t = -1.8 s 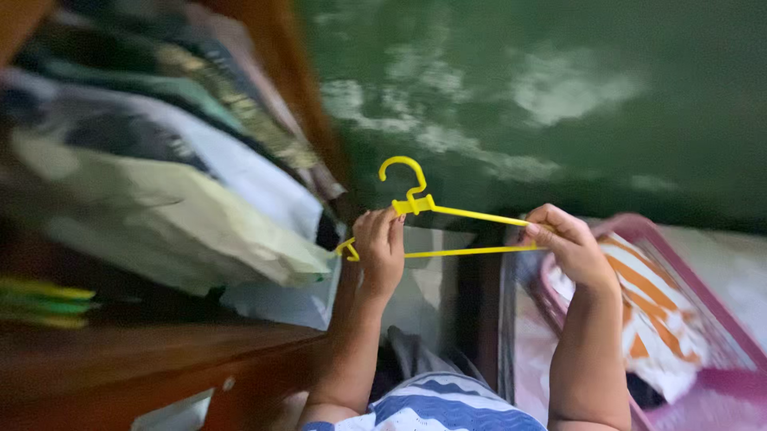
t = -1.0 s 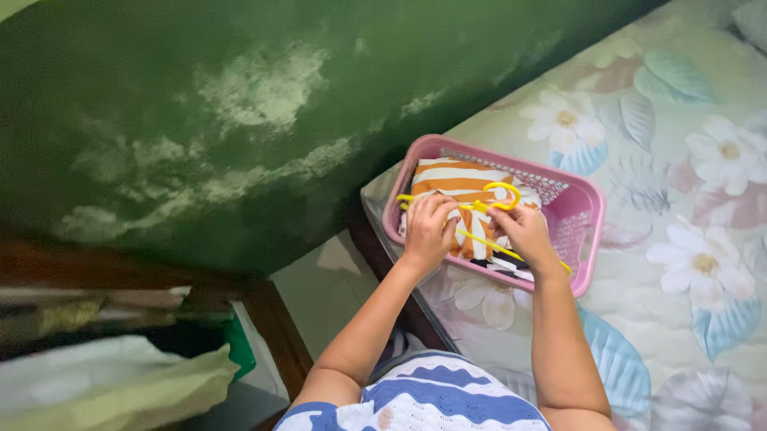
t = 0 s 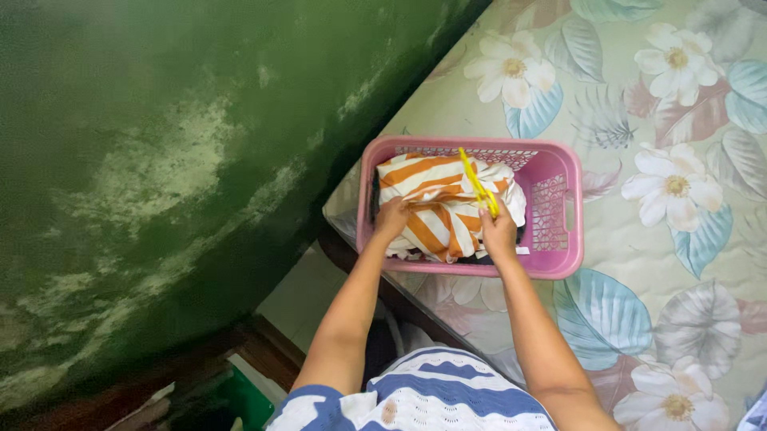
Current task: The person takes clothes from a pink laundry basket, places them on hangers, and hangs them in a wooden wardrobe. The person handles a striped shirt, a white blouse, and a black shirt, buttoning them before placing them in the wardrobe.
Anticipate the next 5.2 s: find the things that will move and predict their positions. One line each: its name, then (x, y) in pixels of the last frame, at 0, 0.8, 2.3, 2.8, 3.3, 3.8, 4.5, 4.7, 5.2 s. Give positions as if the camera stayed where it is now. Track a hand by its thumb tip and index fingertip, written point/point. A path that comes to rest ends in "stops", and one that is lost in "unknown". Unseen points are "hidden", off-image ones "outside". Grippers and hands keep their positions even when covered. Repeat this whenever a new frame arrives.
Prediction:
yellow plastic hanger: (482, 192) (448, 195) (472, 187) (467, 134) (486, 131) (596, 119) (439, 180) (454, 159) (455, 153)
orange and white striped shirt: (436, 206) (418, 213) (430, 200) (437, 232) (436, 228) (418, 230) (411, 233) (424, 224) (453, 234)
left hand: (406, 208)/(405, 206) (420, 230)/(421, 223) (381, 175)/(386, 174) (422, 203)/(408, 180) (395, 183)/(392, 172) (397, 169)/(395, 156) (344, 182)/(338, 164) (309, 174)/(306, 165) (292, 176)/(298, 170)
right hand: (481, 209)/(489, 192) (451, 216)/(454, 195) (447, 221)/(472, 181) (474, 173)/(477, 146) (504, 163)/(502, 139) (653, 136)/(613, 141) (461, 151)/(459, 150) (473, 139)/(488, 134) (470, 139)/(499, 132)

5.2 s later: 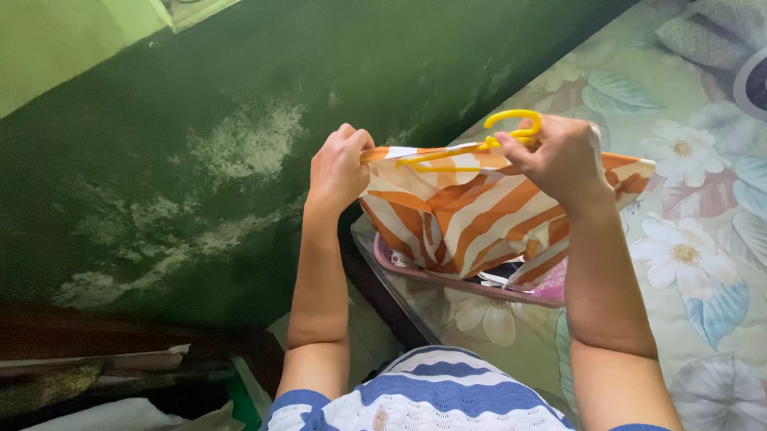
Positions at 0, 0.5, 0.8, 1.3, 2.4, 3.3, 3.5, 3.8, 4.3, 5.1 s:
yellow plastic hanger: (489, 147) (516, 132) (489, 153) (510, 146) (578, 58) (465, 103) (460, 102) (435, 79) (395, 64) (376, 77)
orange and white striped shirt: (479, 213) (478, 210) (479, 213) (473, 215) (490, 171) (449, 208) (445, 208) (438, 194) (431, 184) (396, 188)
left hand: (361, 157)/(368, 151) (371, 160)/(379, 152) (366, 156)/(372, 149) (360, 151)/(364, 147) (356, 108)/(360, 105) (423, 125)/(415, 119) (418, 122)/(413, 114) (391, 104)/(388, 96) (357, 93)/(356, 86) (337, 106)/(332, 97)
right hand: (502, 135)/(521, 136) (532, 117)/(539, 123) (495, 145)/(511, 145) (525, 135)/(527, 133) (603, 38)/(605, 54) (473, 84)/(478, 92) (486, 94)/(488, 82) (525, 99)/(527, 92) (554, 68)/(574, 58) (471, 101)/(474, 90)

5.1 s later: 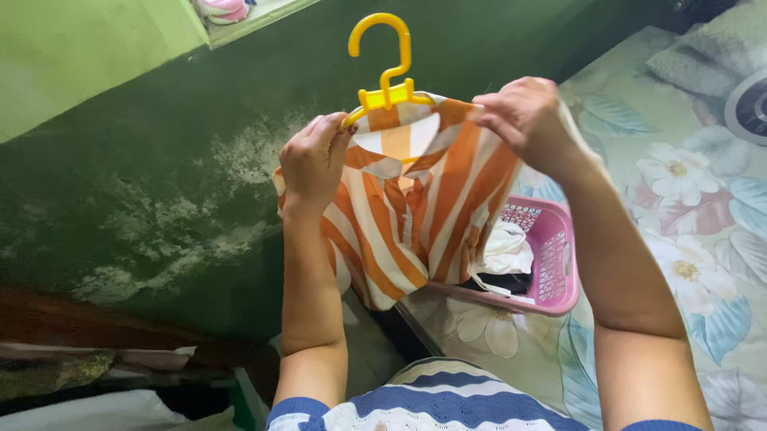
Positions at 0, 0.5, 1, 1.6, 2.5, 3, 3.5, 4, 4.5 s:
yellow plastic hanger: (387, 99) (415, 71) (372, 91) (290, 143) (204, 297) (132, 406) outside outside hidden
orange and white striped shirt: (407, 201) (421, 185) (399, 190) (332, 243) (298, 325) (251, 390) (218, 393) outside outside
left hand: (351, 127)/(347, 119) (301, 161)/(285, 141) (242, 178)/(243, 168) (242, 198)/(233, 180) outside outside outside outside outside
right hand: (479, 118)/(481, 107) (496, 87)/(500, 85) (455, 95)/(462, 90) (392, 142)/(399, 125) (336, 202)/(336, 204) (277, 270)/(273, 270) (226, 323)/(224, 321) outside outside

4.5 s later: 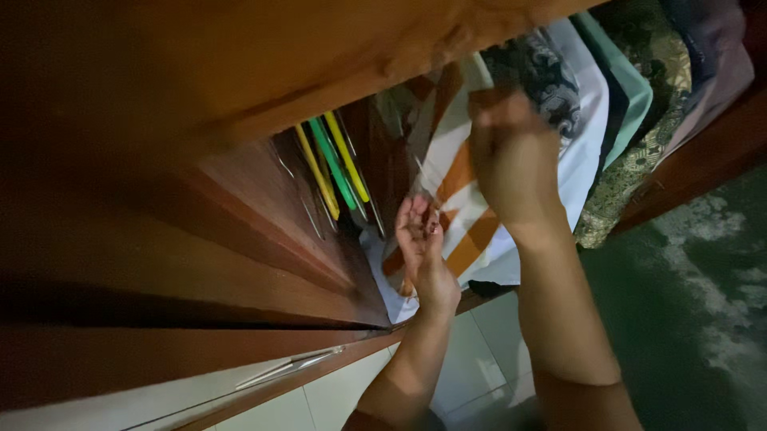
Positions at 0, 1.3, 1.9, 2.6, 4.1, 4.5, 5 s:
thin wire hanger: hidden (517, 194) outside outside outside outside outside
left hand: (434, 228)/(409, 202) (509, 258)/(497, 205) outside outside outside outside outside
right hand: (479, 107)/(482, 95) (587, 273)/(581, 265) outside outside outside outside outside

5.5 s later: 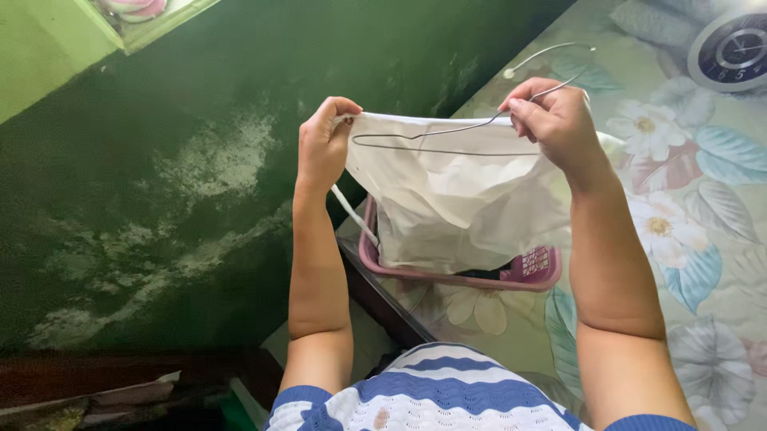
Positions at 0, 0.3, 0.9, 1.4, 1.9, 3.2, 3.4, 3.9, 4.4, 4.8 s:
thin wire hanger: (503, 129) (483, 127) (545, 106) (516, 119) (510, 103) (397, 76) (395, 76) (425, 100) (418, 68) (449, 125)
white blouse: (461, 192) (476, 194) (481, 192) (461, 181) (436, 181) (423, 165) (418, 164) (432, 168) (429, 175) (439, 185)
left hand: (347, 122)/(355, 112) (372, 145)/(376, 130) (407, 156)/(419, 165) (369, 130)/(368, 134) (328, 128)/(320, 134) (334, 97)/(332, 98) (330, 97)/(327, 98) (354, 104)/(351, 102) (346, 87)/(342, 86) (386, 122)/(381, 120)
right hand: (513, 100)/(505, 108) (481, 121)/(482, 121) (545, 87)/(540, 86) (513, 118)/(512, 116) (524, 73)/(520, 76) (493, 114)/(494, 98) (545, 90)/(544, 78) (609, 40)/(618, 36) (519, 98)/(531, 100) (599, 46)/(599, 38)

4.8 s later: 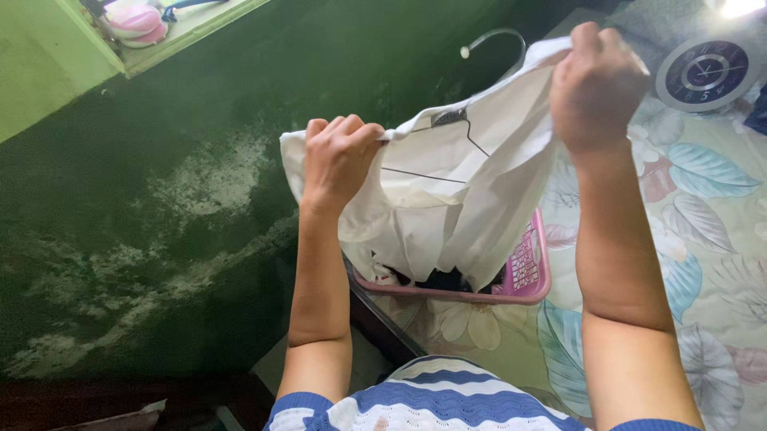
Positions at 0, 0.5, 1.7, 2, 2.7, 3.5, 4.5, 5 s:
thin wire hanger: (443, 138) (454, 103) (526, 75) (535, 90) (470, 111) (413, 76) (501, 63) (504, 57)
white blouse: (437, 192) (436, 198) (486, 176) (481, 192) (457, 201) (438, 181) (462, 182) (463, 165)
left hand: (383, 136)/(378, 134) (383, 115)/(380, 110) (432, 114)/(407, 105) (375, 76)/(376, 70) (440, 92)/(438, 85) (384, 65)/(382, 61) (356, 89)/(357, 87) (376, 79)/(372, 54)
right hand: (578, 62)/(578, 54) outside/(500, 5) outside/(616, 2) outside/(556, 23) outside/(502, 34) (512, 67)/(518, 61) (495, 29)/(487, 32) (517, 11)/(513, 29)

